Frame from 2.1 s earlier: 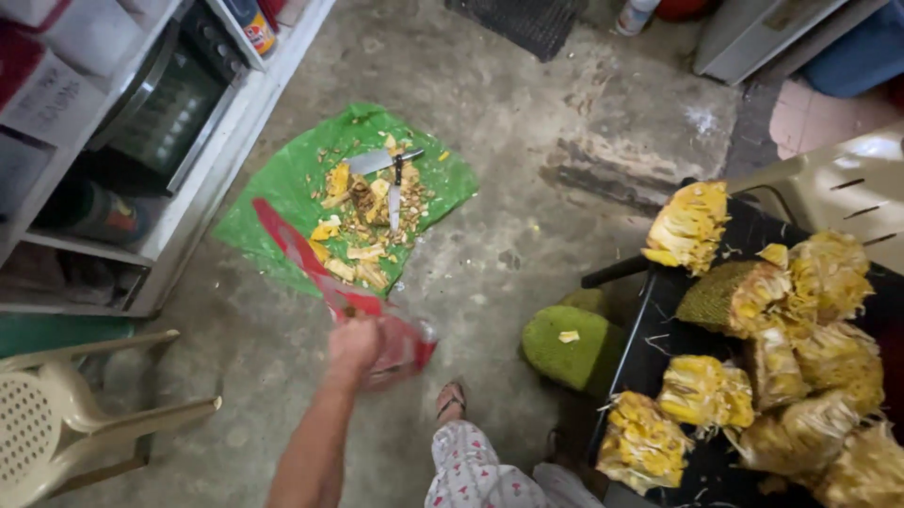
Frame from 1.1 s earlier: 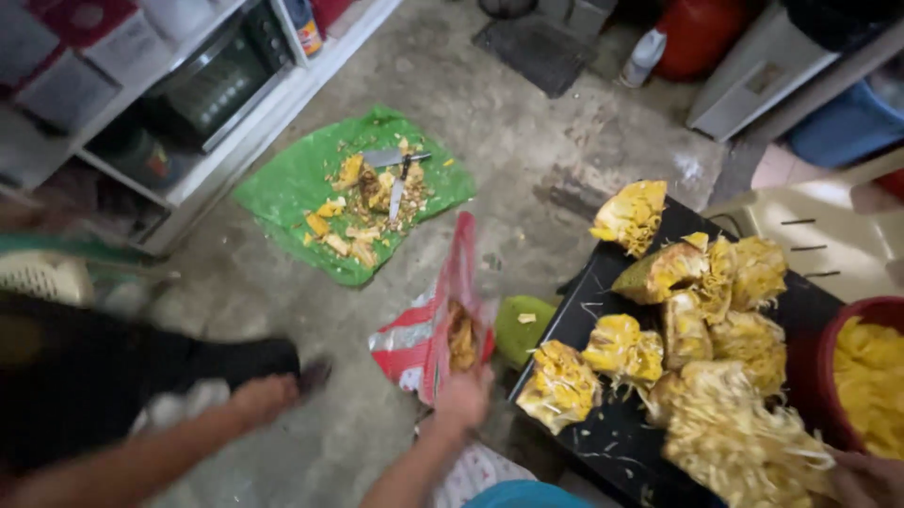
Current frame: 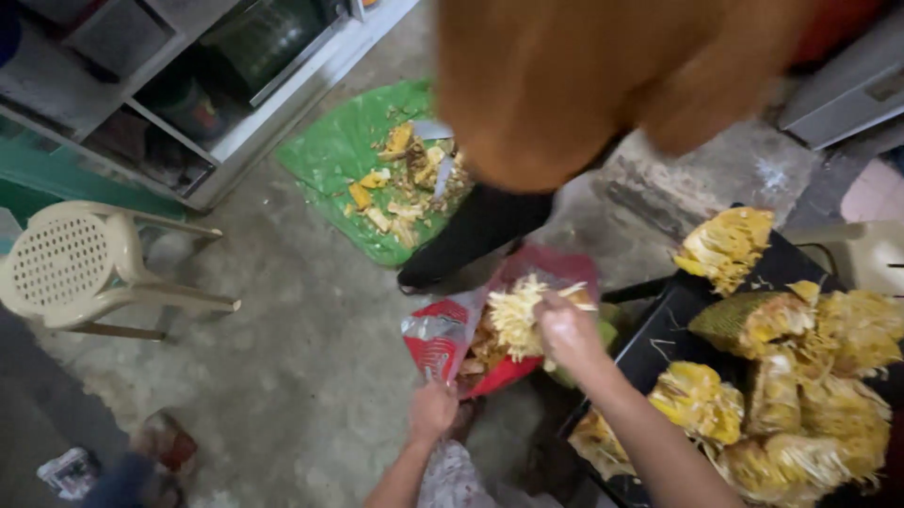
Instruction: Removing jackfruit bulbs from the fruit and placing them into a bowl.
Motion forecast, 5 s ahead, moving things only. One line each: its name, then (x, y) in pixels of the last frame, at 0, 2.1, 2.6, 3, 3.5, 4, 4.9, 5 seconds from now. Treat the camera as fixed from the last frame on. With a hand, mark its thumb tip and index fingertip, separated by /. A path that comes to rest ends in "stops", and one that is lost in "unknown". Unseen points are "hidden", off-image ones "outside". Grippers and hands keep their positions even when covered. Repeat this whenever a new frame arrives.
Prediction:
red plastic bag: (487, 332) (451, 366) (482, 323) (516, 347) (524, 342) (540, 346) (507, 318) (508, 312)
left hand: (452, 385)/(444, 397) (370, 441)/(361, 439) (408, 292)/(416, 281) (447, 314)/(454, 296) (540, 358)/(524, 307) (539, 264)/(531, 262) (498, 227)/(500, 223) (494, 226)/(497, 220)
right hand: (546, 323)/(546, 318) (508, 364)/(511, 365) (529, 366)/(539, 368) (536, 409)/(540, 416) (511, 435)/(519, 420) (489, 436)/(494, 438) (558, 328)/(560, 325) (559, 334)/(568, 323)

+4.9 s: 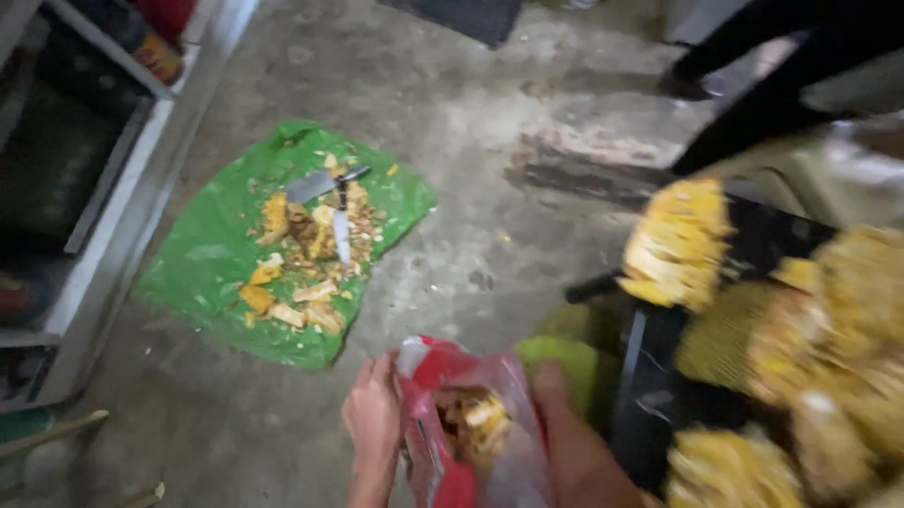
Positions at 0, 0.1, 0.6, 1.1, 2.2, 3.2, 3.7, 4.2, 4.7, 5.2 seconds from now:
red plastic bag: (469, 423) (466, 420) (472, 425) (477, 443) (499, 435) stops
jackfruit chunk with yellow bulbs: outside outside outside outside outside (842, 505) outside outside outside outside
left hand: (390, 368)/(392, 356) (384, 371)/(386, 356) (507, 482)/(425, 417) (503, 470)/(479, 456) outside outside/(869, 503) outside outside outside outside
right hand: (537, 371)/(539, 365) (541, 380)/(546, 362) (553, 354)/(563, 356) (538, 383)/(546, 386) outside outside outside outside outside outside

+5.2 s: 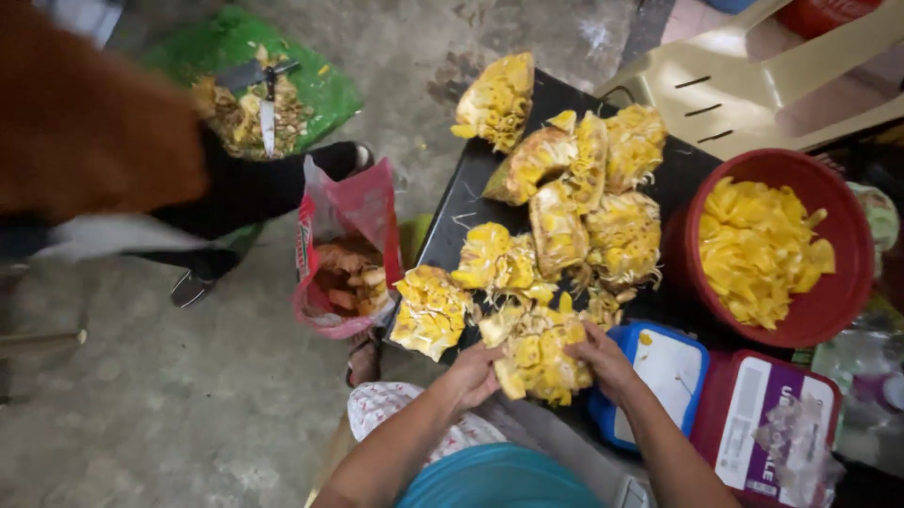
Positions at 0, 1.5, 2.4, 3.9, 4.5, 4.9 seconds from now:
jackfruit chunk with yellow bulbs: (538, 353) (521, 327) (568, 321) stops
left hand: (505, 344)/(518, 332) (522, 369)/(530, 351) (520, 363)/(528, 350) (526, 341)/(518, 329) (512, 337)/(510, 328) (531, 346)/(525, 322)
right hand: (566, 348)/(563, 323) (520, 368)/(530, 357) (549, 343)/(559, 339) (551, 346)/(557, 346) (554, 348)/(560, 349) (563, 357)/(561, 344)

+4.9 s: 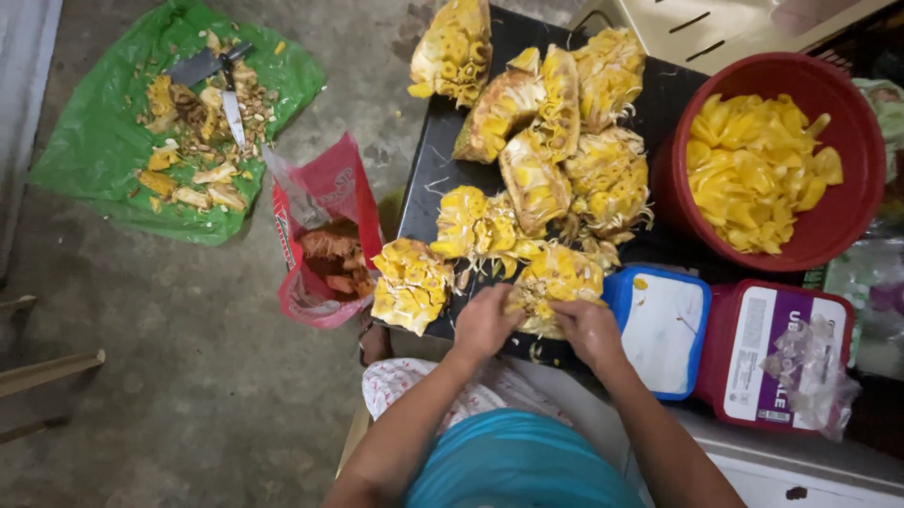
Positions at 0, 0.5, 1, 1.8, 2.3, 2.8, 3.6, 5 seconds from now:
left hand: (520, 312)/(511, 289) (531, 316)/(535, 310) (524, 312)/(528, 305) (542, 308)/(537, 306) (522, 315)/(520, 317) (519, 315)/(520, 313) (519, 309)/(527, 304) (501, 287)/(503, 282)
right hand: (556, 319)/(553, 305) (546, 321)/(549, 311) (546, 325)/(555, 316) (550, 323)/(553, 312) (537, 314)/(546, 309) (540, 313)/(542, 308) (540, 312)/(539, 306) (561, 275)/(566, 263)

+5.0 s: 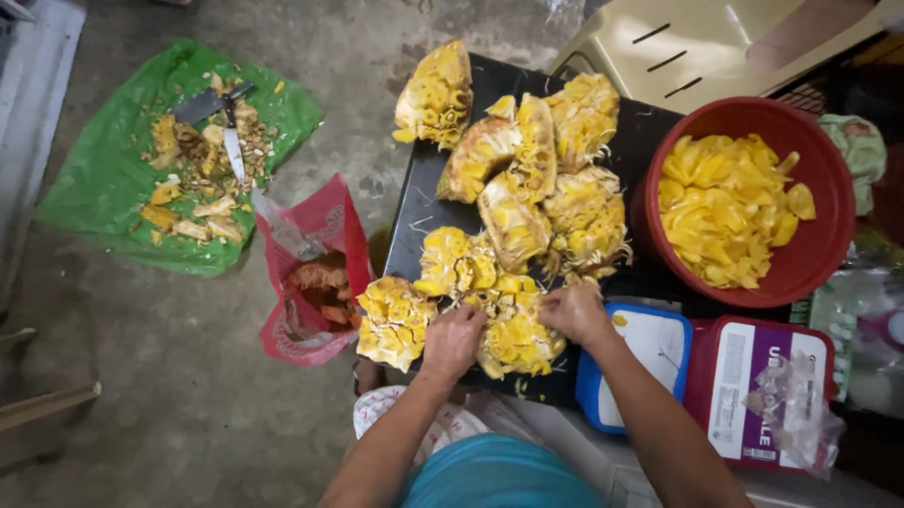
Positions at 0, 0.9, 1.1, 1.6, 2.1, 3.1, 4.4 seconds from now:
right hand: (540, 314)/(545, 302) (553, 294)/(555, 294) (564, 289)/(567, 288) (548, 309)/(546, 302) (541, 315)/(546, 310) (647, 226)/(644, 228) (584, 258)/(582, 255)

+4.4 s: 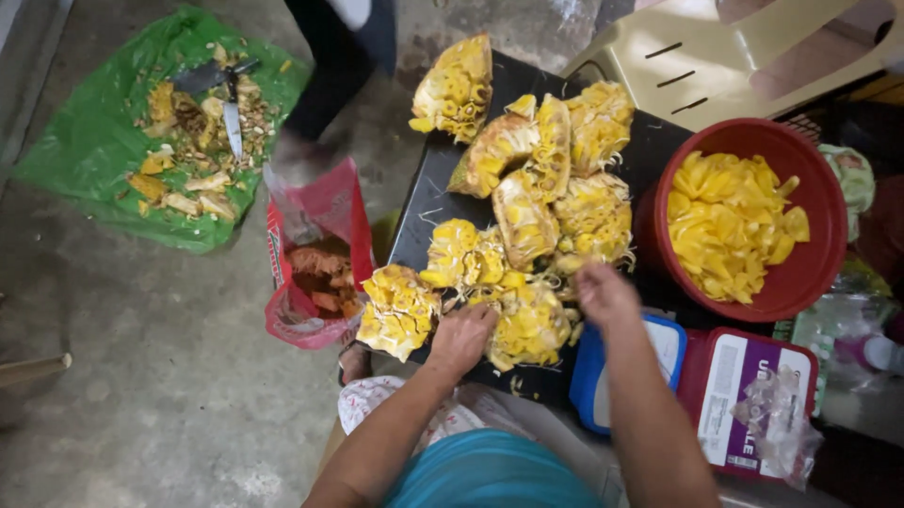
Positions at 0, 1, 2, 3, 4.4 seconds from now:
jackfruit chunk with yellow bulbs: (527, 322) (529, 323) (525, 326) (527, 323) (503, 332)
left hand: (485, 328)/(488, 323) (483, 328)/(488, 323) (484, 328)/(486, 325) (468, 323)/(469, 320) (520, 372)/(528, 365)
right hand: (592, 261)/(589, 259) (670, 269)/(661, 268) (564, 334)/(569, 332) (604, 332)/(600, 335) (542, 357)/(546, 373)

